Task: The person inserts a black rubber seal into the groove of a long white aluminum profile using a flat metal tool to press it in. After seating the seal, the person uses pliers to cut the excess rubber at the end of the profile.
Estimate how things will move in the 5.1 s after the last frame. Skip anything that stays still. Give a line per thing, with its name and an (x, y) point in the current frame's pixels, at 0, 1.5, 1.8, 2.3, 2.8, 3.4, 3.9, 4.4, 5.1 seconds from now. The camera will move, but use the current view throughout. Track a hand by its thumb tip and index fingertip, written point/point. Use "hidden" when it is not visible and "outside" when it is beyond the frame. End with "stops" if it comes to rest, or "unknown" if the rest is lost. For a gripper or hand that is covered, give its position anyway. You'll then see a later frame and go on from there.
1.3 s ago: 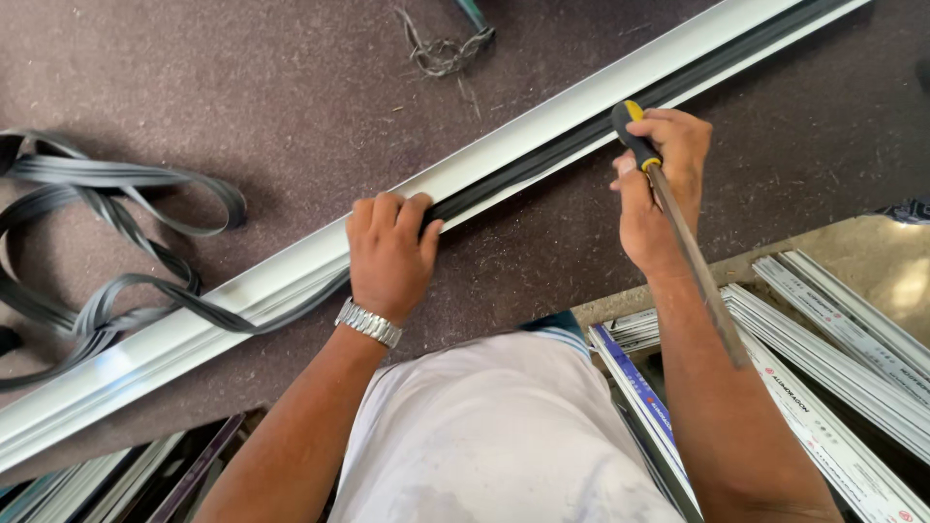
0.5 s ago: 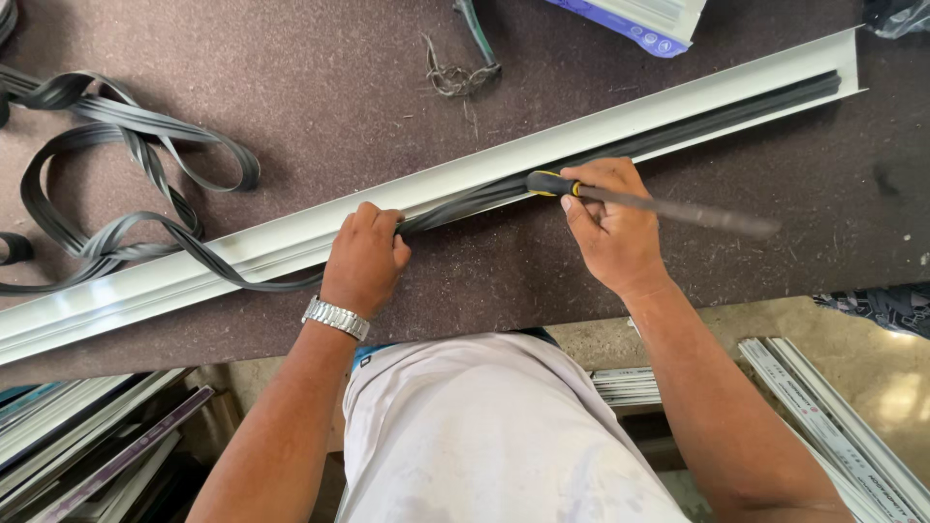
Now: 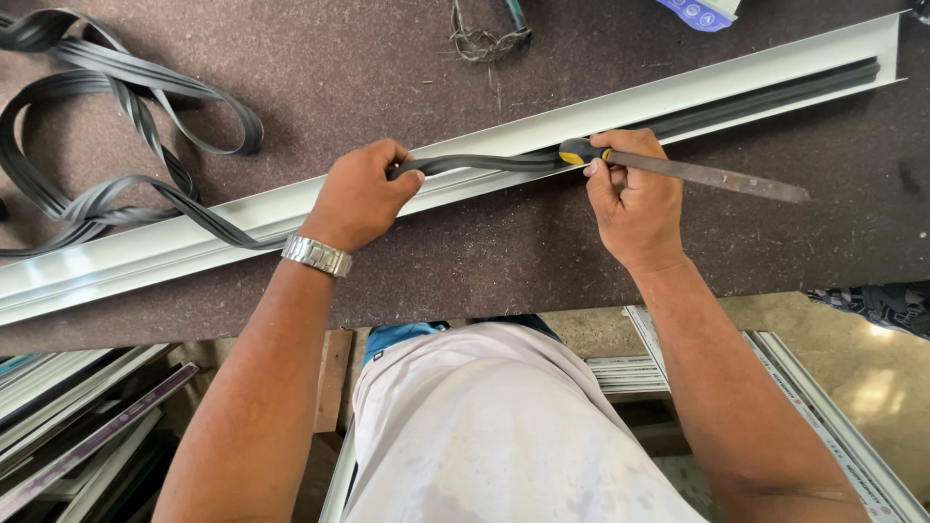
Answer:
flat metal file with black and yellow handle: (680, 171) (697, 156) (710, 219) (688, 193) (639, 199) (638, 180) (592, 207) (626, 253) (614, 220)
long black rubber seal strip: (257, 244) (246, 253) (247, 253) (243, 261) (246, 258) (241, 258) (238, 255) (237, 251) (237, 262)
left hand: (415, 178)/(402, 175) (369, 197)/(348, 206) (368, 198)/(345, 207) (363, 197)/(343, 206) stops
right hand: (596, 161)/(595, 142) (590, 148)/(597, 139) (593, 163)/(594, 152) (578, 155)/(579, 141) (546, 169)/(550, 154) (544, 162)/(545, 148) (525, 178)/(521, 165) (526, 177)/(527, 162) (504, 168)/(505, 151)

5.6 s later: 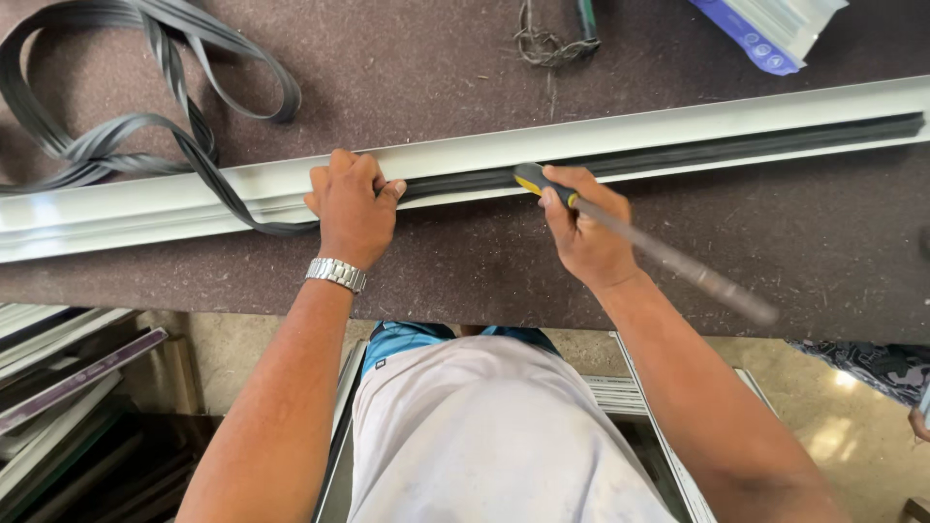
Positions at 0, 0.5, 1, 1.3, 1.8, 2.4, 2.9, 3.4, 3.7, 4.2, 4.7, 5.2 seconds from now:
flat metal file with black and yellow handle: (639, 240) (611, 260) (644, 274) (637, 258) (697, 279) (680, 250) (714, 251) (775, 283) (657, 264) (621, 283) (625, 276) (603, 243)
left hand: (403, 189)/(384, 193) (404, 188)/(384, 193) (405, 190)/(385, 194) (406, 189)/(386, 193) (408, 188)/(386, 192) (407, 186)/(385, 191) (406, 184)/(384, 189) (406, 186)/(386, 188) (405, 184)/(384, 190) (406, 184)/(386, 189) (405, 186)/(385, 190) (426, 184)/(398, 183)
right hand: (550, 204)/(555, 181) (553, 203)/(549, 185) (560, 200)/(560, 183) (579, 202)/(575, 188) (594, 189)/(596, 173) (618, 186)/(620, 171) (668, 184)/(669, 168) (702, 179)/(709, 163) (602, 195)/(603, 177) (536, 204)/(539, 185) (524, 195)/(523, 177) (512, 195)/(515, 177)

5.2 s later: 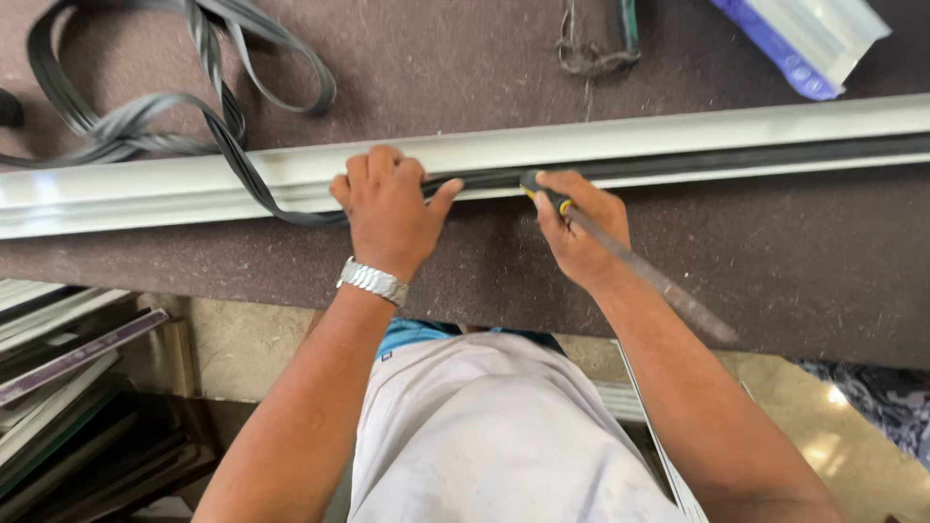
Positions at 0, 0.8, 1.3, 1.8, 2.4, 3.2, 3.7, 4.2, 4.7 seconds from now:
flat metal file with black and yellow handle: (625, 254) (668, 317) (670, 285) (648, 269) (673, 271) (631, 287) (665, 249) (668, 249) (711, 216)
long black rubber seal strip: (288, 216) (273, 220) (271, 218) (273, 227) (277, 216) (275, 228) (268, 223) (273, 214) (291, 210)
left hand: (449, 187)/(420, 184) (467, 187)/(438, 188) (465, 182)/(442, 181) (465, 183)/(442, 184) (465, 190)/(441, 186) (454, 188)/(442, 180) (451, 185)/(442, 182) (450, 182)/(441, 178) (458, 184)/(438, 175)
right hand: (536, 202)/(540, 185) (538, 202)/(544, 195) (535, 189)/(535, 189) (518, 195)/(521, 186) (522, 192)/(524, 185) (504, 200)/(504, 189) (547, 188)/(546, 180) (569, 196)/(572, 183) (598, 176)/(602, 171)

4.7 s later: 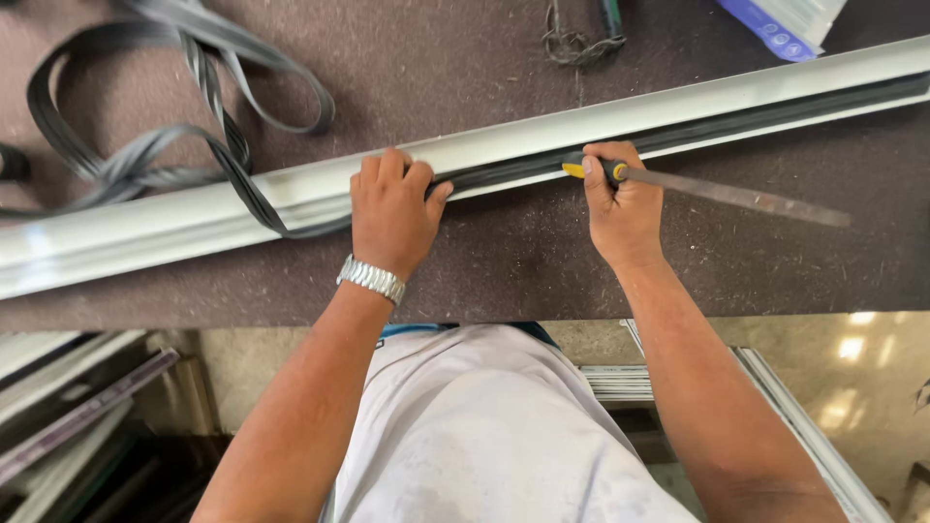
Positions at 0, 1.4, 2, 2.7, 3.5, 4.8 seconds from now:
flat metal file with black and yellow handle: (700, 189) (639, 263) (628, 289) (584, 253) (571, 263) (549, 288)
long black rubber seal strip: (291, 232) (260, 184) (255, 190) (259, 187) (262, 182) (267, 177)
left hand: (450, 188)/(429, 181) (424, 191)/(405, 186) (426, 194)/(406, 186) (430, 196)/(413, 190) (431, 196)/(421, 175) (426, 196)/(421, 187)
right hand: (585, 163)/(589, 158) (563, 184)/(552, 171) (541, 170)/(551, 166) (517, 191)/(528, 180) (512, 193)/(518, 177) (496, 190)/(498, 170)

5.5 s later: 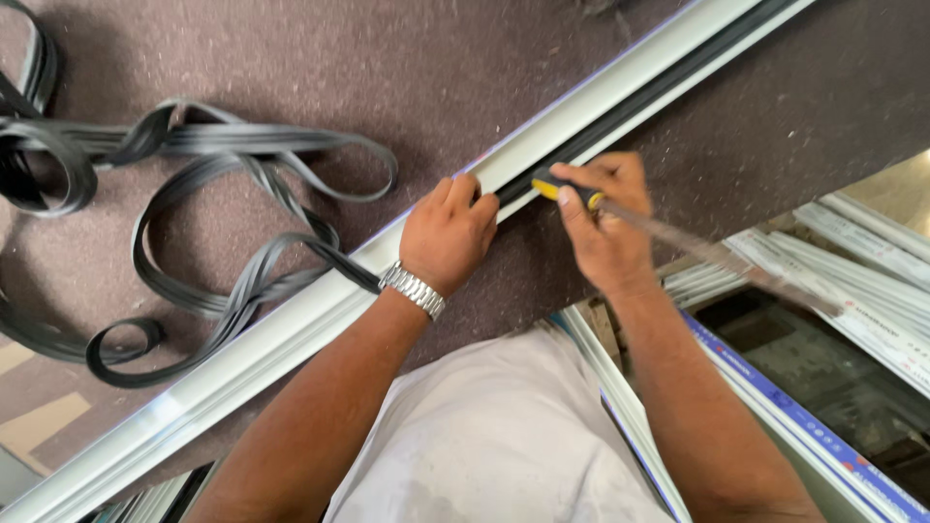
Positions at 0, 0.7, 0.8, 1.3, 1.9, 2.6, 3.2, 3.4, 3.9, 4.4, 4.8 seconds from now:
flat metal file with black and yellow handle: (680, 240) (708, 272) (658, 231) (639, 252) (632, 255) (639, 286) (594, 267) (644, 285) (673, 284) (694, 266) (618, 245)
right hand: (562, 196)/(563, 173) (579, 189)/(588, 175) (572, 193)/(576, 179) (559, 206)/(564, 192) (541, 213)/(547, 196) (532, 215)/(544, 200) (513, 221)/(523, 205) (524, 217)/(535, 202) (515, 212)/(523, 198) (552, 192)/(558, 179) (531, 204)/(542, 186)

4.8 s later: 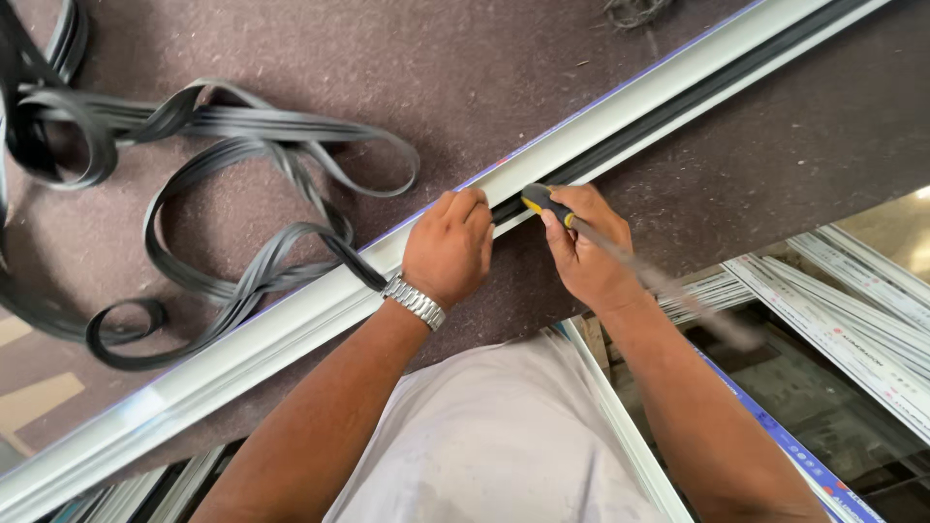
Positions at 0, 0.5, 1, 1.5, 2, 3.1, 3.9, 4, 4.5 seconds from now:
flat metal file with black and yellow handle: (632, 263) (683, 238) (650, 265) (704, 283) (753, 277) (746, 232) (790, 152) (776, 157) (801, 155)
long black rubber seal strip: (360, 267) (356, 267) (359, 263) (356, 264) (352, 258) (349, 263) (350, 268) (348, 272) (377, 329)
left hand: (490, 231)/(487, 222) (488, 228)/(485, 219) (487, 231)/(483, 220) (485, 231)/(481, 222) (482, 229)/(478, 220) (478, 230)/(473, 223) (471, 230)/(477, 213) (474, 232)/(487, 205) (559, 189)/(556, 179)
right hand: (549, 217)/(561, 200) (589, 193)/(599, 181) (588, 206)/(600, 193) (597, 195)/(606, 182) (633, 175)/(648, 162) (658, 162)/(671, 152) (703, 167)/(696, 167) (720, 186)/(713, 190) (764, 235)/(801, 207)

